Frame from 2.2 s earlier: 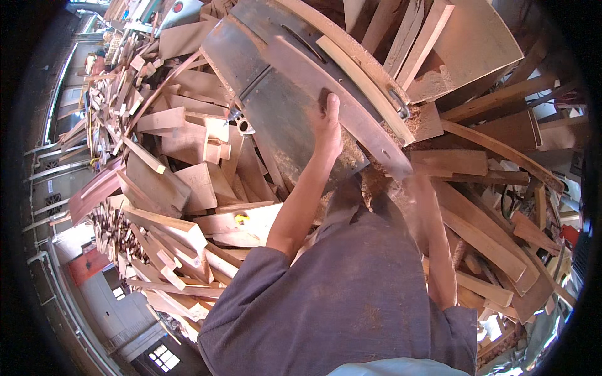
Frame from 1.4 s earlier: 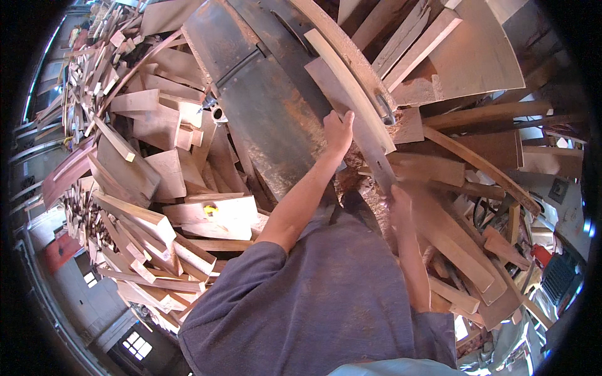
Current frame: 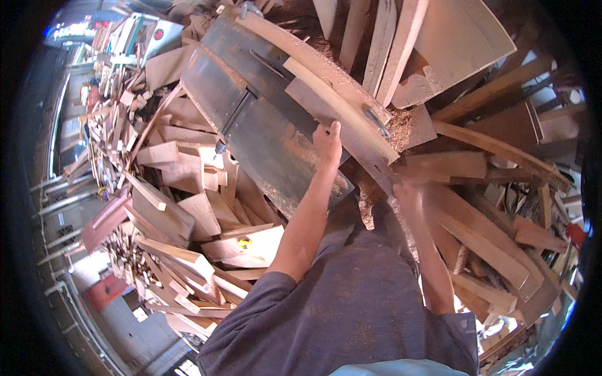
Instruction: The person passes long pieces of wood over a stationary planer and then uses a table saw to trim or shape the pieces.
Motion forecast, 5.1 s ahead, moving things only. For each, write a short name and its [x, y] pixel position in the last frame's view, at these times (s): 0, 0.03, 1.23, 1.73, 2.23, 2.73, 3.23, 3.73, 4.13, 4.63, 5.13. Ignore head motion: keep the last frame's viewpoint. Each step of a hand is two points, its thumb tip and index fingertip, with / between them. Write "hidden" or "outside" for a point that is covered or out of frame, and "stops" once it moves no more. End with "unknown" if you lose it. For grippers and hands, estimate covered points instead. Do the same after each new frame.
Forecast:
reddish-brown wooden board with a knot hole: [342, 132] [342, 132] [343, 120] [338, 115] [333, 111] [331, 107] [327, 105] [324, 101] [318, 96] [313, 92] [310, 88]
left hand: [337, 123]/[334, 127] [335, 123]/[333, 126] [335, 113]/[329, 119] [329, 107]/[325, 117] [326, 104]/[320, 111] [333, 108]/[324, 113] [341, 113]/[330, 118] [337, 109]/[326, 114] [334, 108]/[324, 112] [330, 104]/[321, 109] [327, 100]/[317, 106]
right hand: [395, 186]/[397, 196] [395, 185]/[397, 196] [393, 172]/[395, 185] [389, 167]/[391, 180] [386, 162]/[387, 175] [383, 158]/[385, 171] [378, 150]/[381, 163] [374, 148]/[377, 161] [373, 144]/[376, 157] [370, 141]/[372, 153] [366, 137]/[370, 150]

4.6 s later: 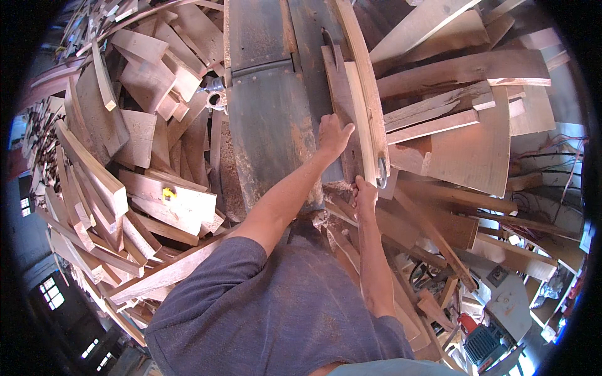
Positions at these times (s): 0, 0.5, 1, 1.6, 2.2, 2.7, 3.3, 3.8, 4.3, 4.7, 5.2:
reddish-brown wooden board with a knot hole: [345, 106] [345, 101] [343, 96] [342, 90] [341, 85] [340, 81] [339, 73] [338, 69] [338, 64] [337, 61] [336, 57]
left hand: [351, 127]/[338, 124] [353, 122]/[338, 118] [351, 117]/[337, 113] [345, 126]/[338, 124] [347, 159]/[345, 146] [346, 155]/[342, 141] [346, 149]/[341, 134] [345, 143]/[341, 131] [344, 139]/[340, 125] [342, 134]/[339, 123] [342, 129]/[339, 118]
right hand: [359, 176]/[353, 187] [358, 172]/[354, 183] [358, 168]/[353, 179] [356, 160]/[352, 171] [355, 155]/[350, 165] [354, 147]/[350, 158] [354, 140]/[350, 151] [354, 135]/[351, 146] [353, 130]/[349, 141] [352, 127]/[348, 138] [352, 122]/[348, 134]

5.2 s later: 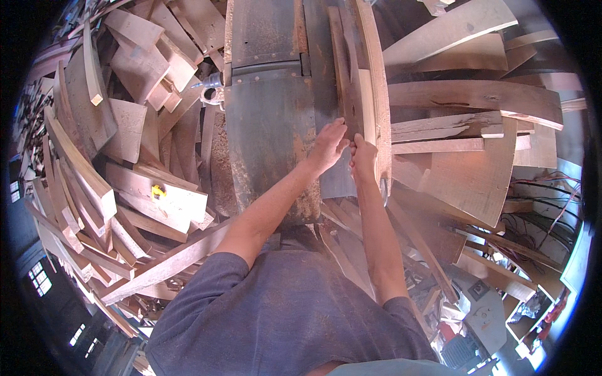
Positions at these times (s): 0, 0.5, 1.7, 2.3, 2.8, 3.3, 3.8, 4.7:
reddish-brown wooden board with a knot hole: [348, 63] [347, 59] [347, 53] [347, 52] [347, 52] [345, 53] [345, 53] [344, 43]
left hand: [346, 142]/[344, 130] [347, 137]/[343, 127] [347, 125]/[342, 115] [347, 120]/[342, 111] [347, 117]/[341, 107] [346, 116]/[341, 108] [345, 117]/[341, 106] [346, 104]/[340, 93]
right hand: [356, 135]/[351, 146] [356, 130]/[351, 141] [355, 119]/[350, 130] [354, 114]/[349, 124] [354, 113]/[351, 122] [361, 119]/[364, 115] [363, 120]/[365, 117] [363, 105]/[365, 105]

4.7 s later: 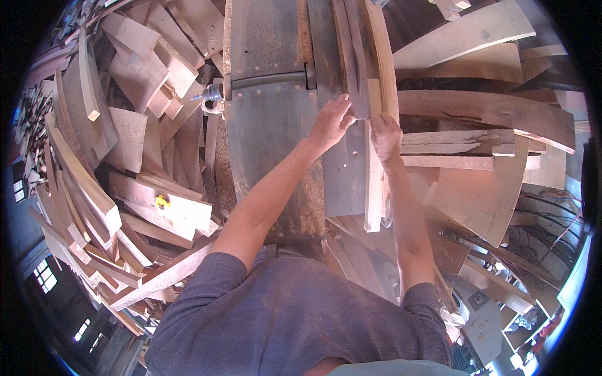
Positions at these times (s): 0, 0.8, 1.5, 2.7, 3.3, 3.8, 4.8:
reddish-brown wooden board with a knot hole: [353, 52] [353, 28] outside [321, 121] [385, 260] [359, 218] [287, 196]
pinkish wooden strip: hidden hidden outside [425, 168] [394, 241] [354, 186] [319, 169]
left hand: [353, 119]/[348, 106] [350, 88]/[346, 75] [332, 27]/[327, 23] [334, 133]/[345, 128] [388, 247]/[396, 247] [361, 246]/[357, 225] [293, 203]/[290, 190]
right hand: [372, 120]/[374, 120] [369, 92]/[371, 91] [371, 31]/[356, 17] [375, 303]/[379, 263] [353, 319]/[365, 302] [331, 279]/[355, 259] [314, 240]/[305, 234]

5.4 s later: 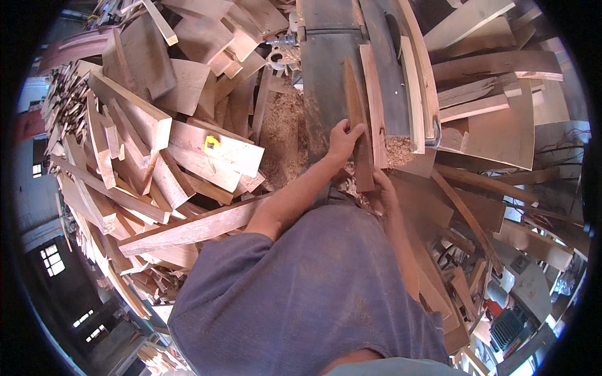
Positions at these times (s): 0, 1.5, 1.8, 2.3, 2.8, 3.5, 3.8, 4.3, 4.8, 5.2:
reddish-brown wooden board with a knot hole: [358, 124] [332, 52] [330, 36] [330, 33] [329, 18] [334, 2] outside [369, 72] [381, 109] [362, 106]
left hand: [361, 126]/[355, 125] [343, 62]/[333, 48] [340, 46]/[331, 32] [339, 29]/[331, 16] [337, 12]/outside outside outside [355, 60]/[371, 64] [360, 79]/[383, 87] [344, 76]/[366, 92]
right hand: [374, 171]/[364, 162] [337, 107]/[339, 91] [335, 86]/[337, 73] [332, 92]/[334, 75] [344, 141]/[348, 128] [345, 127]/[353, 115] [350, 126]/[355, 119] [393, 166]/[389, 162] [403, 192]/[386, 186] [391, 176]/[378, 170]

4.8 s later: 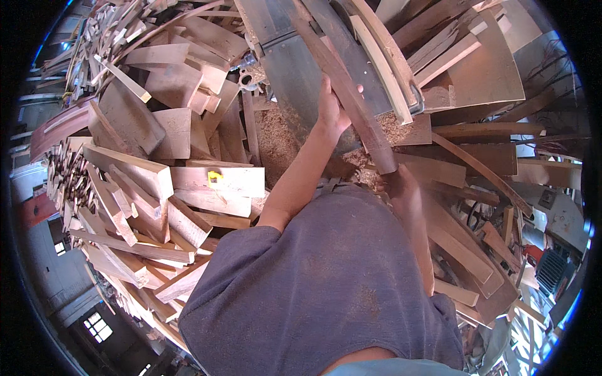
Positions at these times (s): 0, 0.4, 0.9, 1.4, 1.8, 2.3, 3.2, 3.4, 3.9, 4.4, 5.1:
reddish-brown wooden board with a knot hole: [350, 94] [332, 98] [334, 92] [332, 102] [294, 70] [295, 72] [284, 50] [281, 48] [281, 40] [274, 27] [269, 22]
left hand: [320, 74]/[345, 73] [306, 76]/[331, 84] [312, 75]/[333, 82] [323, 103]/[317, 92] [313, 83]/[301, 77] [295, 62]/[291, 66] [296, 51]/[289, 47] [293, 45]/[287, 41] [289, 33]/[284, 27] [281, 16]/[277, 10] [266, 8]/[266, 8]
right hand: [399, 166]/[382, 166] [381, 155]/[369, 153] [372, 152]/[366, 148] [381, 134]/[359, 131] [349, 137]/[356, 111] [322, 130]/[330, 108] [302, 91]/[308, 75] [303, 89]/[307, 73] [328, 137]/[329, 125] [314, 126]/[316, 113] [321, 116]/[325, 108]

